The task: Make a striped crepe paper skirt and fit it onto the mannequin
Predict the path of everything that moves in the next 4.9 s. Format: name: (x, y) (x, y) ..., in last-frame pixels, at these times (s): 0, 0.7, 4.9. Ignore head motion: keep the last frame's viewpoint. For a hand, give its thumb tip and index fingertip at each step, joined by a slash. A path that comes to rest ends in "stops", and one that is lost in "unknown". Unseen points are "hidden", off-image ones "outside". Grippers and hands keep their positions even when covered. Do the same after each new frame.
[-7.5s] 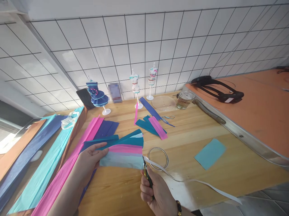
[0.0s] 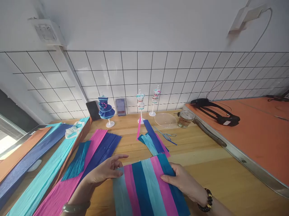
left hand: (124, 174)/(129, 157) (116, 155)/(118, 148) unknown
right hand: (161, 176)/(155, 170) (159, 174)/(156, 172) (171, 143)/(169, 144)

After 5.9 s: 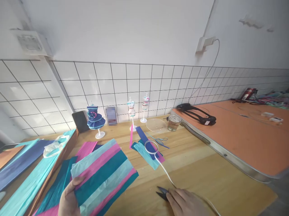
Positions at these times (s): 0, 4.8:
striped crepe paper sheet: (103, 178) (119, 181)
yellow and black thread snips: (164, 194) (143, 172)
left hand: (90, 177)/(85, 179) (107, 180)/(101, 182)
right hand: (177, 204)/(167, 196) (141, 161)/(132, 166)

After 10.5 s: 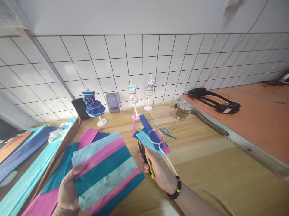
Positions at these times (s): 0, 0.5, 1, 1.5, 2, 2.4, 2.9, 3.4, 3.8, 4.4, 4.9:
striped crepe paper sheet: hidden (103, 169) (115, 174) (117, 163) (120, 160) (124, 157) (114, 157) stops
yellow and black thread snips: (146, 159) (143, 157) (150, 159) (151, 160) (152, 159) (151, 159) (145, 163) (144, 163) (144, 164) (145, 164) (146, 165)
right hand: (146, 147)/(139, 154) (131, 169)/(133, 156) (139, 156)/(140, 151) (142, 152)/(143, 149) (142, 151)/(145, 148) (142, 150)/(144, 152) (143, 149)/(141, 161) (141, 151)/(141, 161) (141, 150)/(140, 160) (142, 150)/(144, 161) (141, 150)/(145, 161)

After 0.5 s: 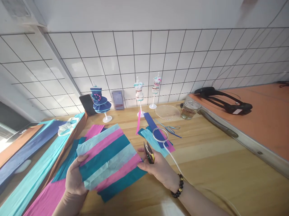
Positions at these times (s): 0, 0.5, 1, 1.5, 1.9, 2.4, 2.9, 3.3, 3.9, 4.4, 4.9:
striped crepe paper sheet: (110, 162) (121, 167) (123, 157) (126, 154) (130, 152) (120, 151) stops
yellow and black thread snips: (149, 153) (155, 156) (157, 156) (157, 156) (156, 155) (150, 159) stops
left hand: (93, 157)/(94, 154) (97, 145)/(113, 145) (100, 154)/(116, 149) (103, 146)/(117, 145) (123, 158)/(127, 153) (114, 156)/(116, 146) (116, 157)/(115, 151) (115, 157)/(114, 152) (116, 157)/(117, 151) (116, 156)/(117, 150) (116, 157)/(118, 148)
right hand: (137, 164)/(138, 152) (145, 152)/(146, 147) (148, 148)/(148, 145) (148, 147)/(150, 144) (148, 146)/(150, 148) (149, 145)/(146, 157) (147, 147)/(146, 157) (147, 146)/(146, 155) (148, 146)/(150, 157) stops

